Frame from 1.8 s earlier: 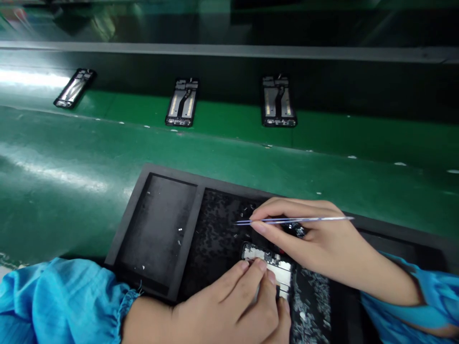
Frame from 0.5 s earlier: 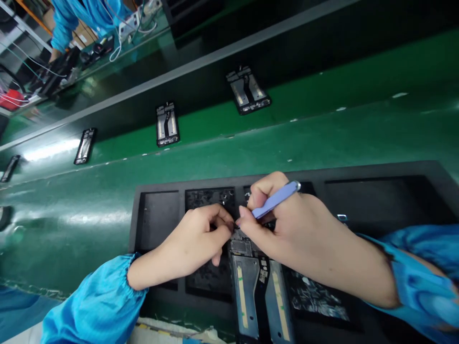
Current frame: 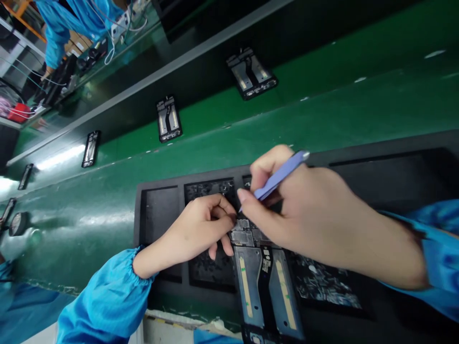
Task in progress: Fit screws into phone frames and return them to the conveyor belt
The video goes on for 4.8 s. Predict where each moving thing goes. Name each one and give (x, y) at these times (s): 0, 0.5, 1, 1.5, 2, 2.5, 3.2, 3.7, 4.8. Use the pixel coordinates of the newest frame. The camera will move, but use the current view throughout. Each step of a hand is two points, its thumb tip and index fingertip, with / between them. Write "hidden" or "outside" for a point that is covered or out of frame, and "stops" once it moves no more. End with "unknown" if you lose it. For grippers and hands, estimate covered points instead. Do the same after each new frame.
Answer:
purple tweezers: (276, 180) (334, 189) (328, 192) (317, 186) (333, 177) (389, 154) (373, 153) (372, 146) (318, 203)
phone frame with black ribbon cable: (264, 282) (269, 280) (270, 282) (274, 286) (272, 288) (290, 320) (134, 89) (171, 88) (171, 88)
phone frame with black ribbon cable: (169, 118) (169, 118) (169, 118) (169, 118) (169, 118) (169, 118) (169, 118) (200, 109) (245, 258)
left hand: (236, 224)/(236, 219) (241, 222)/(236, 220) (237, 222)/(237, 218) (232, 222)/(236, 228) (234, 222)/(237, 227) (267, 312)/(224, 269) (156, 109)/(146, 108) (200, 99)/(185, 97) (249, 237)/(247, 212)
right hand: (247, 192)/(261, 188) (284, 203)/(307, 203) (277, 205)/(302, 203) (276, 197)/(293, 194) (280, 180)/(303, 185) (347, 153)/(341, 169) (345, 145)/(332, 168) (349, 136)/(338, 164) (290, 203)/(273, 208)

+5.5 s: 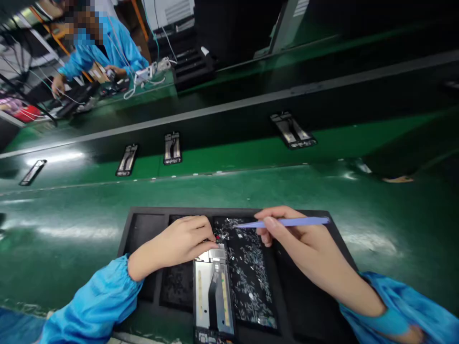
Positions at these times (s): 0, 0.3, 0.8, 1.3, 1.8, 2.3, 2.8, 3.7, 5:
purple tweezers: (281, 223) (268, 239) (249, 238) (276, 228) (262, 282) (256, 279) (215, 230) (220, 231) (209, 224)
phone frame with black ribbon cable: (213, 291) (212, 289) (210, 293) (211, 287) (209, 281) (213, 285) (216, 284) (217, 279) (220, 282)
left hand: (219, 247)/(215, 245) (210, 248)/(215, 243) (216, 257)/(215, 242) (219, 244)/(215, 244) (219, 238)/(214, 241) (236, 320)/(238, 290) (241, 311)/(239, 290) (240, 306)/(241, 287) (242, 309)/(245, 296)
right hand: (264, 219)/(257, 225) (245, 241)/(245, 242) (228, 239)/(232, 248) (252, 226)/(251, 227) (263, 272)/(242, 266) (257, 270)/(238, 263) (196, 229)/(202, 241) (202, 232)/(202, 239) (198, 229)/(196, 231)

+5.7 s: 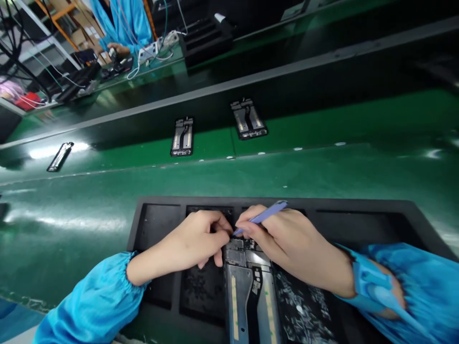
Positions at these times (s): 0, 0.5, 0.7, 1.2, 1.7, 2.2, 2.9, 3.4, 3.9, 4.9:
purple tweezers: (260, 218) (262, 216) (278, 199) (316, 157) (359, 143) (353, 127) (313, 155) (305, 238) (290, 235) (291, 223)
phone frame with black ribbon cable: (251, 296) (255, 294) (256, 297) (257, 301) (230, 276) (170, 121) (184, 124) stops
phone frame with black ribbon cable: (182, 137) (182, 137) (182, 137) (182, 137) (182, 137) (182, 137) (261, 281) outside (238, 292) (240, 308)
left hand: (226, 239)/(230, 241) (227, 243)/(233, 239) (230, 243)/(231, 238) (223, 251)/(217, 237) (202, 250)/(176, 208) (183, 121)/(172, 115) (235, 275)/(190, 234) (256, 293)/(241, 234) (249, 272)/(236, 238) (252, 251)/(239, 239)
right hand: (240, 220)/(240, 230) (247, 218)/(243, 227) (257, 203)/(253, 214) (304, 150)/(280, 167) (374, 123)/(307, 157) (378, 103)/(313, 151) (305, 144)/(301, 155) (286, 231)/(284, 224) (270, 226)/(278, 222) (282, 209)/(283, 219)

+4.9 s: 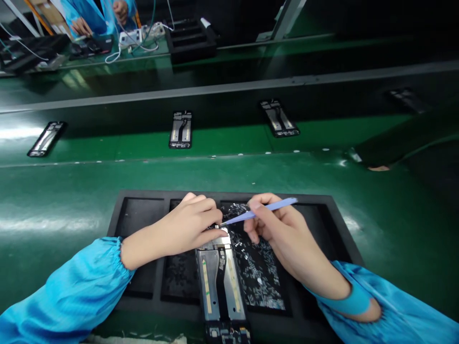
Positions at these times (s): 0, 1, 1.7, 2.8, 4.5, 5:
purple tweezers: (258, 211) (268, 262) (229, 218) (234, 216) (210, 209) (231, 203)
phone frame with black ribbon cable: (220, 281) (220, 274) (222, 269) (227, 271) hidden (218, 289)
left hand: (227, 237)/(217, 228) (241, 309)/(248, 294) (240, 301)/(246, 279) (237, 295)/(247, 280) unknown
right hand: (252, 200)/(252, 209) (247, 245)/(241, 244) (215, 227)/(204, 228) (212, 223)/(203, 220) (197, 212)/(195, 216) (213, 205)/(214, 219)

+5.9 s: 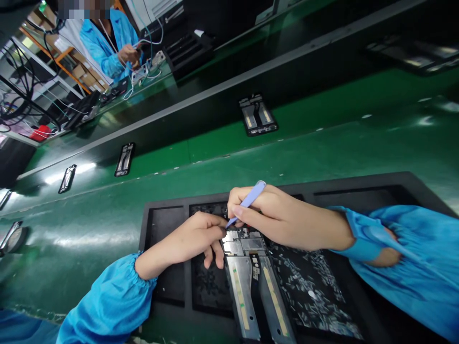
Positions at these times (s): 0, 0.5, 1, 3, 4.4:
purple tweezers: (246, 204) (247, 199) (247, 196) (331, 180) (322, 251)
phone frame with black ribbon cable: (255, 285) (256, 283) (256, 279) (198, 159) (235, 129)
left hand: (226, 237)/(231, 241) (234, 236)/(225, 241) (231, 236)/(231, 242) (208, 181)/(178, 136) unknown
right hand: (230, 206)/(238, 224) (235, 207)/(239, 215) (235, 205)/(232, 207) (292, 187)/(286, 190) (338, 241)/(295, 238)

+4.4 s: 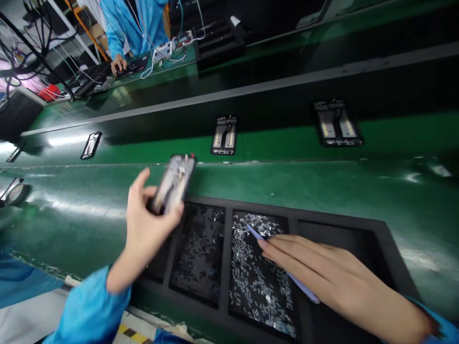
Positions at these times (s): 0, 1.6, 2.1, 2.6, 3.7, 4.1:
purple tweezers: (283, 264) (293, 284) (289, 282) (291, 285) (281, 226) (235, 212)
phone frame with black ribbon cable: hidden (220, 266) (220, 266) (220, 266) (215, 270) (202, 258)
right hand: (298, 260)/(265, 250) (303, 282)/(267, 267) (306, 289)/(264, 265) (308, 293)/(264, 269) (241, 227)/(233, 229) (221, 215)/(218, 220)

